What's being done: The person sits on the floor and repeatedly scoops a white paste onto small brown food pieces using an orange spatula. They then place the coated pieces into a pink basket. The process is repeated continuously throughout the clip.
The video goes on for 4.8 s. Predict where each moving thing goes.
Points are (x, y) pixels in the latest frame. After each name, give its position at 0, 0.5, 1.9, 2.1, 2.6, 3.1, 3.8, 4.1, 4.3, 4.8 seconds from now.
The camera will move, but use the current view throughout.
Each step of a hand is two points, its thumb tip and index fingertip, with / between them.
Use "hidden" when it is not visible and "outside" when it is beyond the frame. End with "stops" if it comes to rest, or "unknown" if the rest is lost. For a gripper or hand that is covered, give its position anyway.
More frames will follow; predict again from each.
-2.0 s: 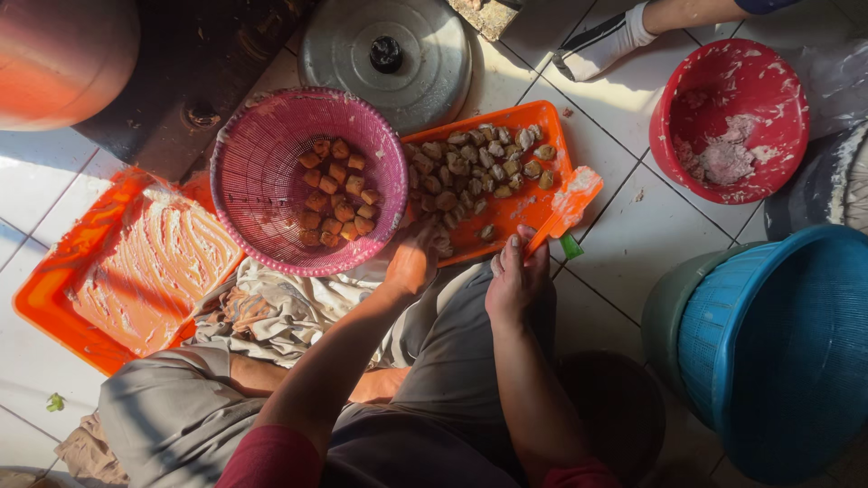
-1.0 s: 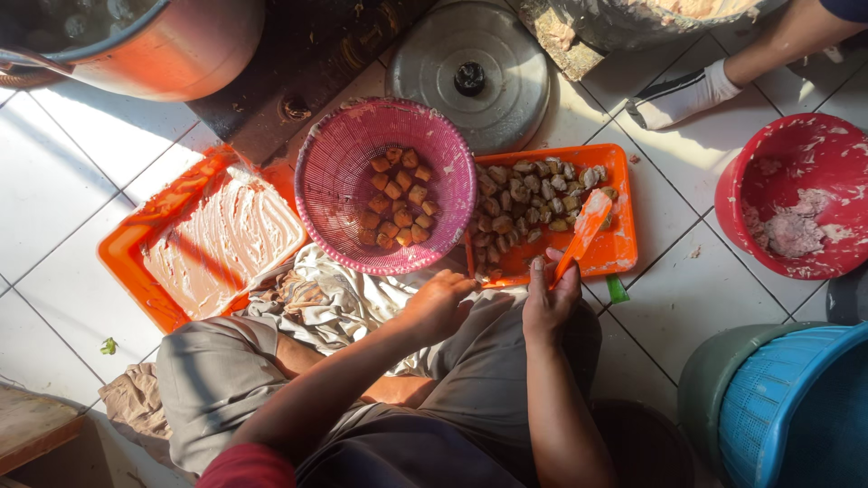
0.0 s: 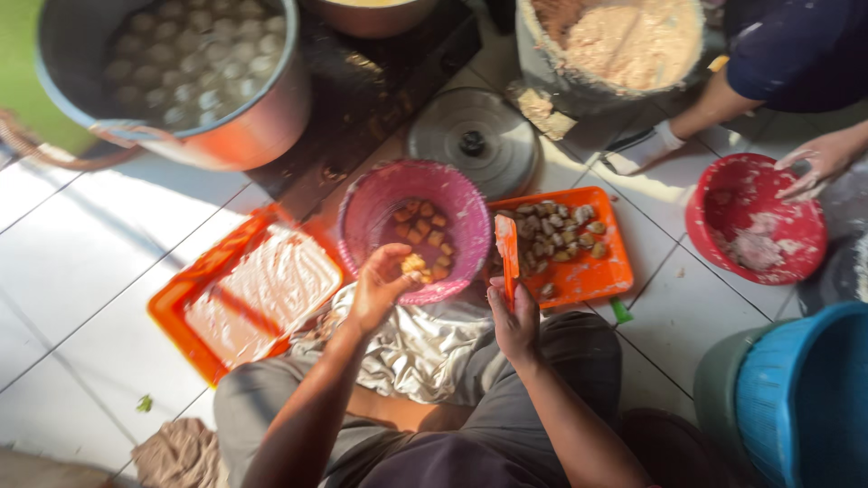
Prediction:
orange spatula: (509, 260) (387, 297) (296, 250) (295, 249) (311, 302) (291, 240) (302, 321) (263, 322) (293, 336) (363, 323)
small brown food piece: (414, 267) (378, 329) (227, 398) (222, 411) (187, 424) (188, 427) (190, 418) (197, 401) (240, 366) (326, 325)
left hand: (416, 275)/(411, 250) (376, 348)/(360, 312) (228, 412)/(221, 403) (221, 423)/(217, 413) (188, 440)/(181, 434) (188, 444)/(181, 436) (194, 433)/(187, 426) (202, 417)/(198, 409) (244, 383)/(239, 375) (335, 342)/(332, 334)
right hand: (492, 289)/(492, 282) (384, 336)/(380, 325) (316, 261)/(314, 255) (318, 260)/(315, 254) (328, 292)/(330, 292) (311, 251)/(306, 240) (322, 305)/(312, 305) (292, 333)/(289, 321) (320, 361)/(317, 347) (388, 356)/(380, 333)

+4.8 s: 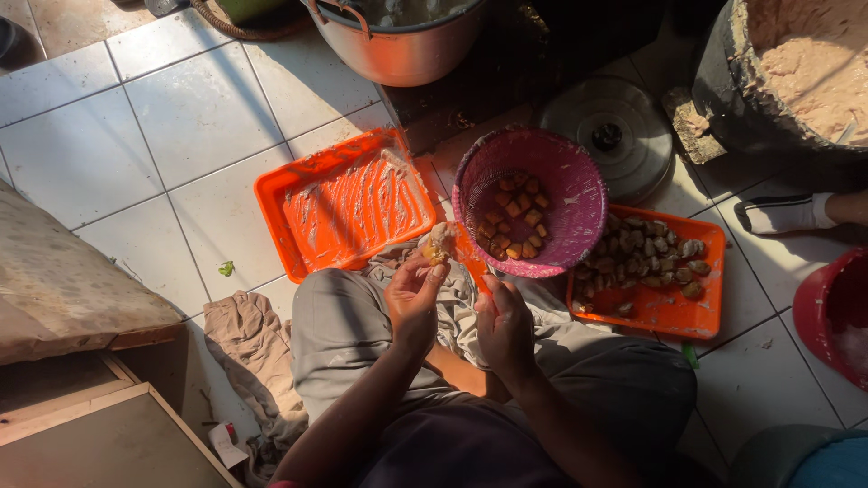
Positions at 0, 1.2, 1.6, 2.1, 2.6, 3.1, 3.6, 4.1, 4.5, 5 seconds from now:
orange spatula: (472, 262) (552, 273) (534, 289) (554, 308) (551, 302) (542, 308) (562, 307) (583, 300) (584, 295) (715, 294)
small brown food piece: (434, 252) (483, 281) (484, 285) (480, 273) (508, 262) (517, 262) (520, 269) (532, 270) (542, 271) (580, 286)
left hand: (438, 270)/(436, 263) (463, 294)/(463, 292) (467, 289)/(469, 294) (458, 277)/(466, 278) (506, 287)/(492, 257) (519, 289)/(513, 247) (521, 287)/(519, 257) (530, 304)/(532, 274) (541, 286)/(542, 261) (582, 292)/(580, 272)
right hand: (485, 301)/(486, 277) (590, 309)/(575, 295) (574, 316)/(558, 289) (598, 337)/(585, 313) (555, 349)/(547, 332) (558, 360)/(564, 333) (593, 347)/(594, 321) (639, 326)/(618, 303) (619, 333)/(618, 313) (681, 317)/(694, 308)

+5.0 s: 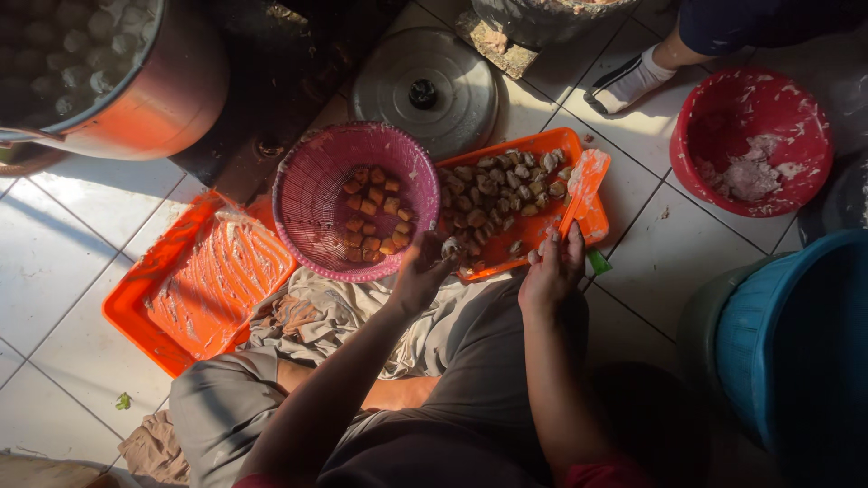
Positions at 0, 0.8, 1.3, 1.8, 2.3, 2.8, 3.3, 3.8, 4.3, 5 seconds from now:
orange spatula: (579, 194) (538, 187) (527, 179) (517, 184) (489, 193) (476, 196) (349, 234) (252, 288) (225, 301) (248, 238)
small brown food piece: hidden hidden hidden hidden hidden hidden hidden (254, 321) (228, 331) (206, 352)
left hand: (455, 256)/(449, 236) (459, 244)/(453, 230) (373, 292)/(369, 273) (363, 220)/(361, 211) (374, 224)/(369, 223) (378, 220)/(368, 201) (337, 296)/(322, 279) (257, 336)/(253, 329) (223, 342)/(223, 336) (203, 363)/(206, 354)
right hand: (558, 232)/(570, 216) (526, 228)/(533, 215) (521, 221)/(524, 208) (515, 225)/(520, 212) (491, 230)/(496, 216) (486, 228)/(493, 215) (351, 287)/(354, 275) (264, 328)/(264, 326) (240, 339)/(235, 329) (278, 260)/(275, 247)

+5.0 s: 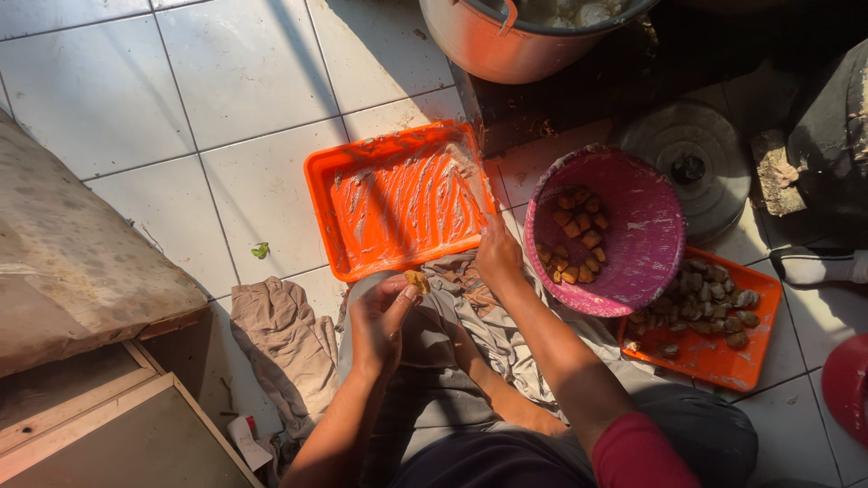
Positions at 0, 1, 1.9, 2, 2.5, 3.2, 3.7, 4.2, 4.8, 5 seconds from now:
orange spatula: (472, 190) (406, 248) (552, 283) (562, 286) (558, 304) (599, 319) (596, 347) (636, 355) (616, 377) (639, 380)
small brown food piece: (416, 282) (325, 288) (514, 273) (521, 274) (544, 281) (563, 320) (550, 324) (580, 329) (574, 340) (575, 331)
left hand: (411, 291)/(412, 283) (318, 296)/(318, 294) (506, 280)/(508, 277) (514, 283)/(515, 283) (534, 291)/(539, 286) (540, 317)/(553, 317) (537, 316)/(543, 318) (555, 321)/(561, 324) (558, 331)/(565, 334) (555, 321)/(560, 326)
right hand: (486, 228)/(487, 213) (437, 245)/(418, 236) (552, 325)/(545, 314) (561, 326)/(558, 314) (562, 353)/(572, 333) (632, 355)/(617, 335) (629, 383)/(627, 357) (658, 394)/(652, 370) (648, 406)/(650, 388) (657, 414)/(664, 393)

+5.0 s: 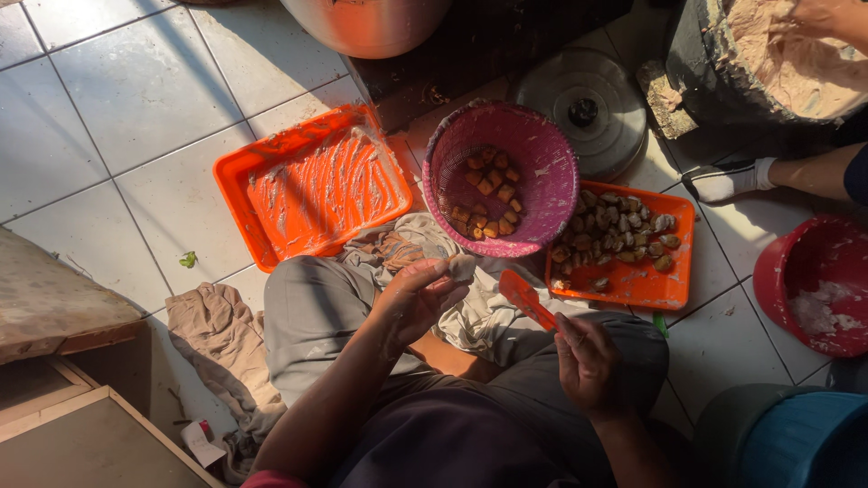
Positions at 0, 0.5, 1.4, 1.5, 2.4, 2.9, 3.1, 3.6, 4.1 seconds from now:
orange spatula: (533, 305) (507, 292) (519, 289) (518, 288) (503, 284) (571, 282) (537, 291) (522, 313) (648, 295)
small brown food piece: (462, 267) (479, 258) (470, 261) (471, 260) (483, 247) (486, 288) (485, 310) (475, 299) (510, 262)
left hand: (441, 261)/(449, 266) (466, 268)/(468, 235) (466, 276)/(462, 231) (465, 274)/(461, 232) (482, 270)/(460, 228) (469, 291)/(480, 239) (470, 309)/(495, 260) (472, 300)/(484, 262) (497, 269)/(501, 234)
right hand: (556, 334)/(554, 311) (531, 334)/(532, 308) (558, 322)/(553, 297) (566, 321)/(555, 295) (512, 336)/(518, 306) (606, 320)/(597, 305) (581, 319)/(569, 315) (562, 344)/(557, 317) (635, 336)/(643, 317)

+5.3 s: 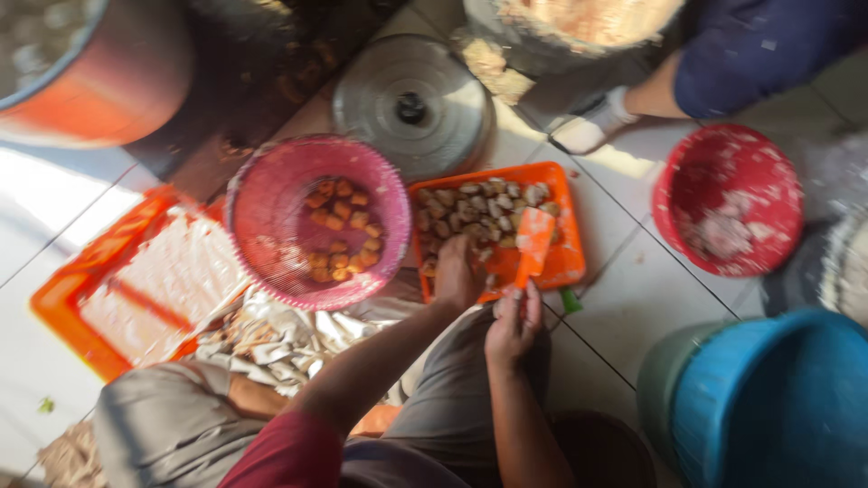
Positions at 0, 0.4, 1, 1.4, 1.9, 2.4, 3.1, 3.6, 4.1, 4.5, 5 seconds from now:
orange spatula: (530, 251) (476, 266) (449, 254) (467, 253) (468, 253) (287, 293) (244, 288) (200, 218) (213, 282) (206, 323) (204, 334)
small brown food piece: hidden hidden hidden hidden (372, 228) (299, 333) (198, 368) (124, 424) (113, 423) (50, 431) (145, 359)
left hand: (477, 261)/(476, 238) (320, 279)/(309, 255) (362, 252)/(358, 249) (349, 245)/(351, 237) (382, 242)/(370, 237) (307, 348)/(299, 336) (198, 382)/(202, 373) (115, 443)/(127, 425) (102, 442)/(114, 422) (38, 451)/(50, 431) (141, 376)/(148, 365)
right hand: (515, 295)/(521, 279) (478, 304)/(483, 293) (461, 291)/(467, 277) (471, 291)/(478, 278) (472, 293)/(478, 279) (302, 338)/(305, 319) (262, 324)/(260, 311) (225, 241)/(222, 225) (237, 277)/(225, 268) (225, 311)/(218, 309) (234, 361)/(231, 342)

